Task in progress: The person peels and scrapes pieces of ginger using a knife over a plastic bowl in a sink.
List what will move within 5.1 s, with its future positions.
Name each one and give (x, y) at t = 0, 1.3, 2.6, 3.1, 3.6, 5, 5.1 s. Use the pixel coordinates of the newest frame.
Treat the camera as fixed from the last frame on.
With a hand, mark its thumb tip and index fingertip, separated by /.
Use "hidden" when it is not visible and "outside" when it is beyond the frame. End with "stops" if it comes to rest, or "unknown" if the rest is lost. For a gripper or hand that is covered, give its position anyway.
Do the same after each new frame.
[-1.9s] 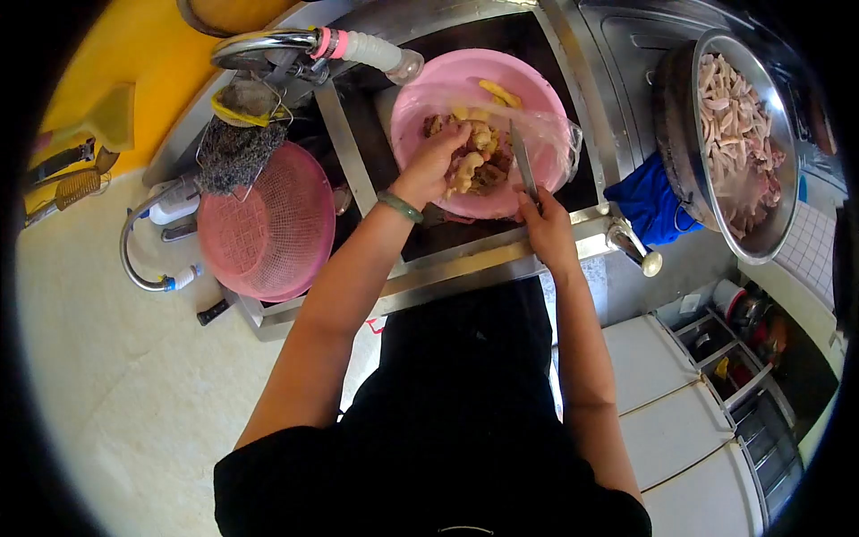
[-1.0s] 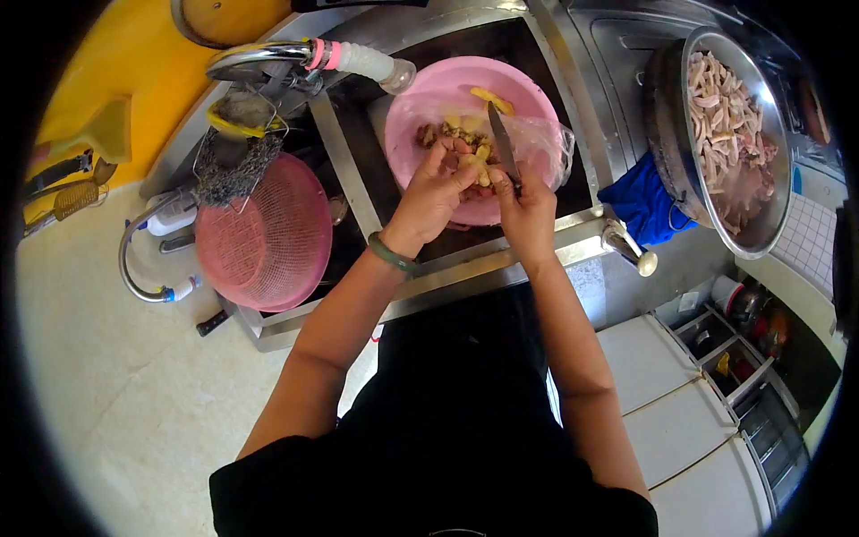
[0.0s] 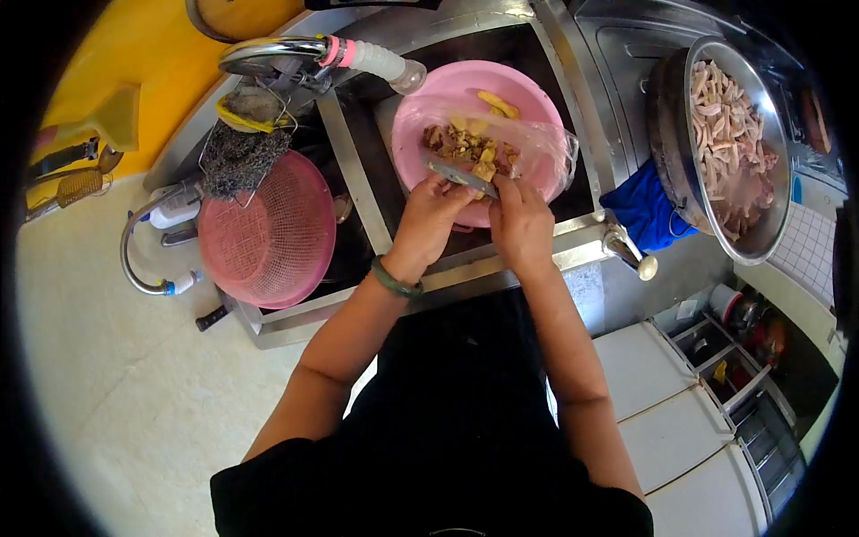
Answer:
small kitchen knife with black handle: (481, 185) (452, 203) (479, 206) (482, 209) (478, 212) (491, 190) (490, 194)
small ginger piece: (481, 179) (455, 189) (473, 199) (476, 203) (474, 209) (470, 203) (471, 200)
left hand: (472, 189)/(472, 169) (445, 198)/(449, 188) (460, 209)/(466, 207) (460, 213)/(468, 210) (465, 220)/(470, 211) (459, 211)/(468, 191) (457, 209)/(466, 189)
right hand: (500, 202)/(499, 178) (478, 212)/(474, 195) (504, 213)/(505, 209) (501, 218)/(500, 202) (499, 214)/(502, 201) (482, 215)/(475, 198) (488, 215)/(480, 199)

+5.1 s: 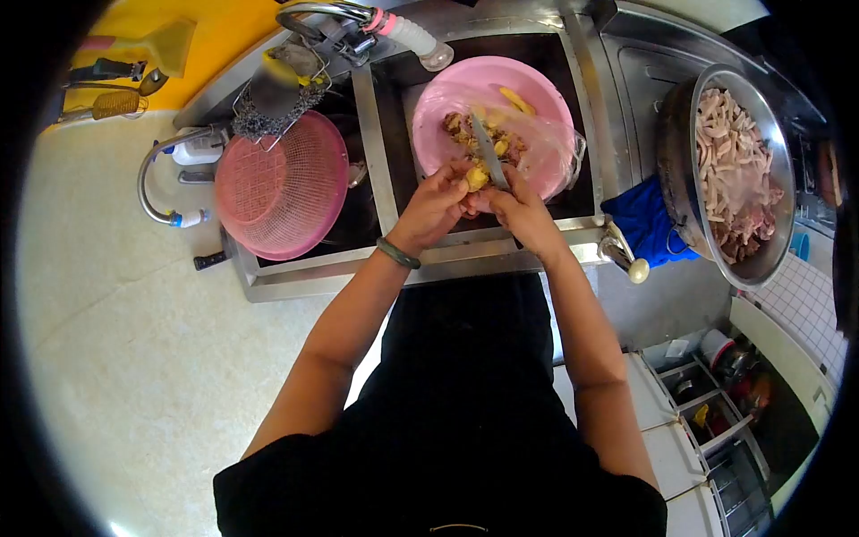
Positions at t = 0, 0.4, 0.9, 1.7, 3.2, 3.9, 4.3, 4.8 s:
small kitchen knife with black handle: (495, 172) (500, 164) (514, 144) (477, 176) (497, 157) (491, 164) (495, 165) (502, 158)
small ginger piece: (476, 176) (481, 173) (483, 176) (480, 166) (492, 163) stops
left hand: (463, 180)/(474, 166) (475, 177)/(480, 163) (473, 185)/(479, 162) (469, 172)/(471, 156) (482, 164)/(482, 146) (484, 162)/(486, 149) (492, 170)/(487, 161) (496, 172)/(488, 160)
right hand: (490, 189)/(486, 177) (491, 176)/(490, 163) (514, 153)/(512, 150) (486, 182)/(491, 154) (509, 169)/(494, 158) (506, 177)/(506, 152) (508, 177)/(506, 156) (513, 173)/(504, 156)

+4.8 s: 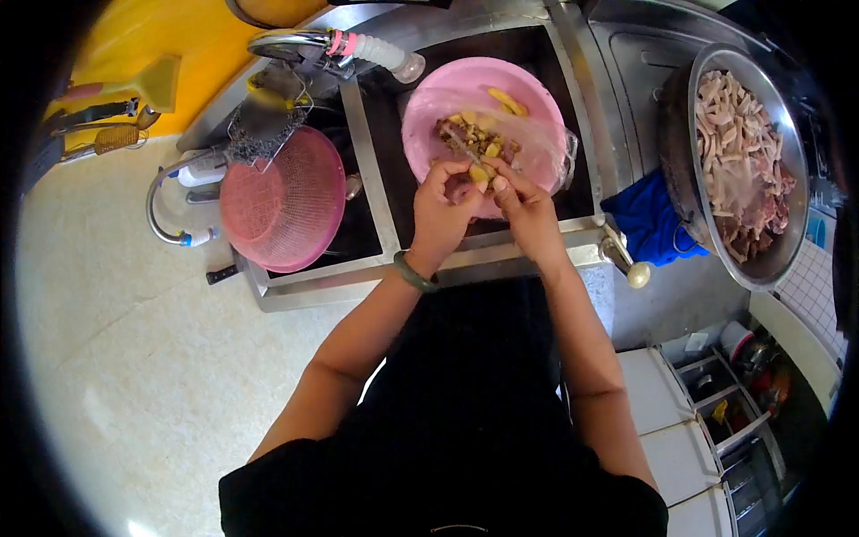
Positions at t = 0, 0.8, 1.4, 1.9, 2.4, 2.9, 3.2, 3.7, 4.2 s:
small kitchen knife with black handle: (483, 166) (514, 168) (522, 165) (525, 178) (525, 173) (457, 193) (460, 193) (454, 207) (450, 207)
small ginger piece: (479, 173) (468, 171) (465, 196) (464, 224) (459, 230) (450, 199) stops
left hand: (479, 181)/(472, 168) (456, 176)/(469, 157) (477, 205)/(477, 187) (474, 231)/(478, 216) (471, 237)/(469, 221) (439, 191)/(452, 175) (444, 196)/(451, 179) (441, 201)/(445, 186) (438, 200)/(447, 186)
right hand: (495, 181)/(486, 163) (519, 166)/(493, 169) (498, 177)/(490, 174) (497, 187)/(489, 180) (491, 188)/(484, 185) (470, 204)/(463, 174) (475, 205)/(469, 167) (465, 215)/(460, 180) (466, 214)/(462, 178)

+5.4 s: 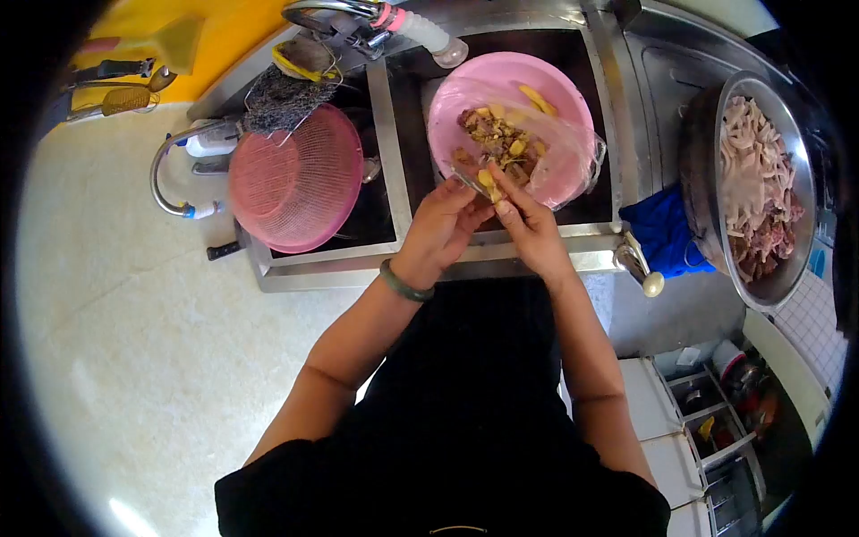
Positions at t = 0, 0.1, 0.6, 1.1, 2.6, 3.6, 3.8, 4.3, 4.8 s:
small kitchen knife with black handle: (485, 193) (482, 191) (476, 190) (493, 179) (486, 195) (485, 204) (487, 201) (485, 200) (502, 190)
left hand: (472, 182)/(482, 171) (475, 189)/(484, 180) (481, 189)/(483, 171) (480, 186)/(482, 170) (477, 193)/(486, 186) (482, 188)/(490, 172) (479, 192)/(492, 174) (477, 195)/(487, 203) (481, 190)/(493, 201)
right hand: (498, 203)/(495, 168) (496, 205)/(493, 167) (490, 204)/(493, 168) (505, 196)/(491, 176) (495, 211)/(495, 193) (494, 214)/(497, 174) (497, 213)/(500, 174) (499, 212)/(498, 182) (514, 198)/(512, 178)

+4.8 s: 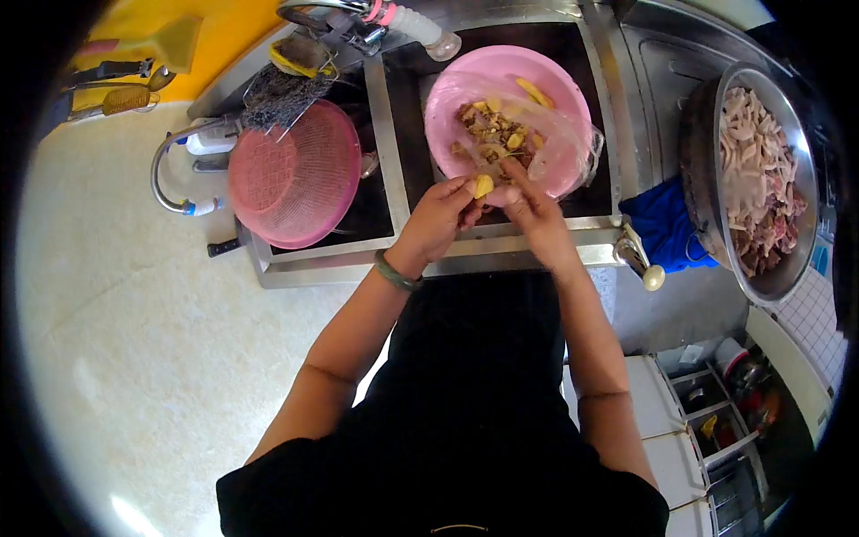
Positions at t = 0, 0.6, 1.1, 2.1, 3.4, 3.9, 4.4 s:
small kitchen knife with black handle: (498, 183) (491, 182) (493, 184) (508, 191) (523, 179) (508, 169) (485, 181)
small ginger piece: (482, 185) (488, 192) (488, 190) (490, 188) (503, 193) (500, 173) (495, 169)
left hand: (476, 182)/(488, 193) (488, 196)/(487, 187) (483, 198)/(483, 186) (486, 199)/(491, 189) (488, 193)/(507, 195) (481, 175)/(493, 162) (477, 179)/(489, 171)

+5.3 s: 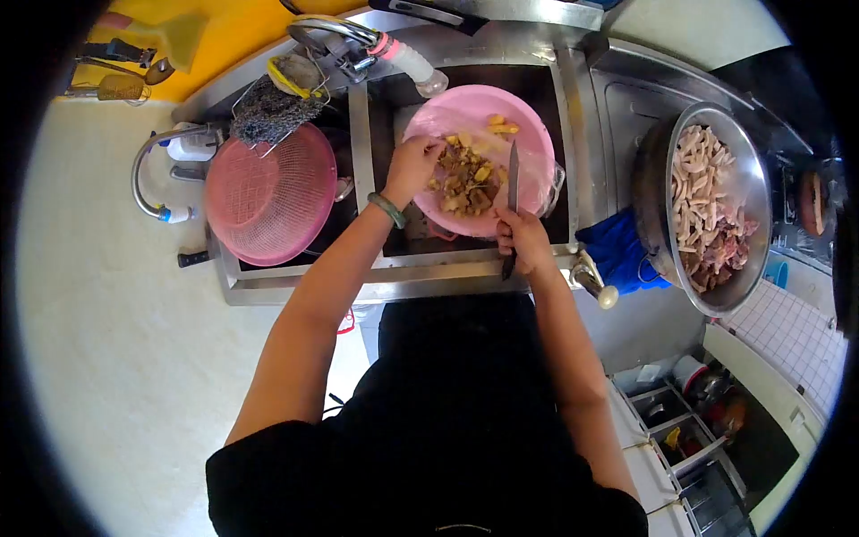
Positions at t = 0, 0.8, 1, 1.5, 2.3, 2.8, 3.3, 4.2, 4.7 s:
knobby unpeeled ginger piece: hidden hidden hidden hidden hidden (458, 179) (471, 195) (470, 198) (466, 204)
left hand: (440, 152)/(438, 139) (440, 174)/(440, 166) (433, 165)/(438, 160) (440, 180)/(443, 169) (456, 205)/(460, 191) (456, 189)/(452, 172) (471, 202)/(469, 186) (460, 210)/(462, 188) (460, 219)/(460, 191)
right hand: (498, 210)/(498, 216) (505, 203)/(500, 209) (505, 206)/(499, 212) (504, 208)/(497, 214) (507, 220)/(501, 212) (504, 217)/(500, 212) (490, 195)/(493, 179) (485, 202)/(488, 185) (482, 210)/(483, 194)

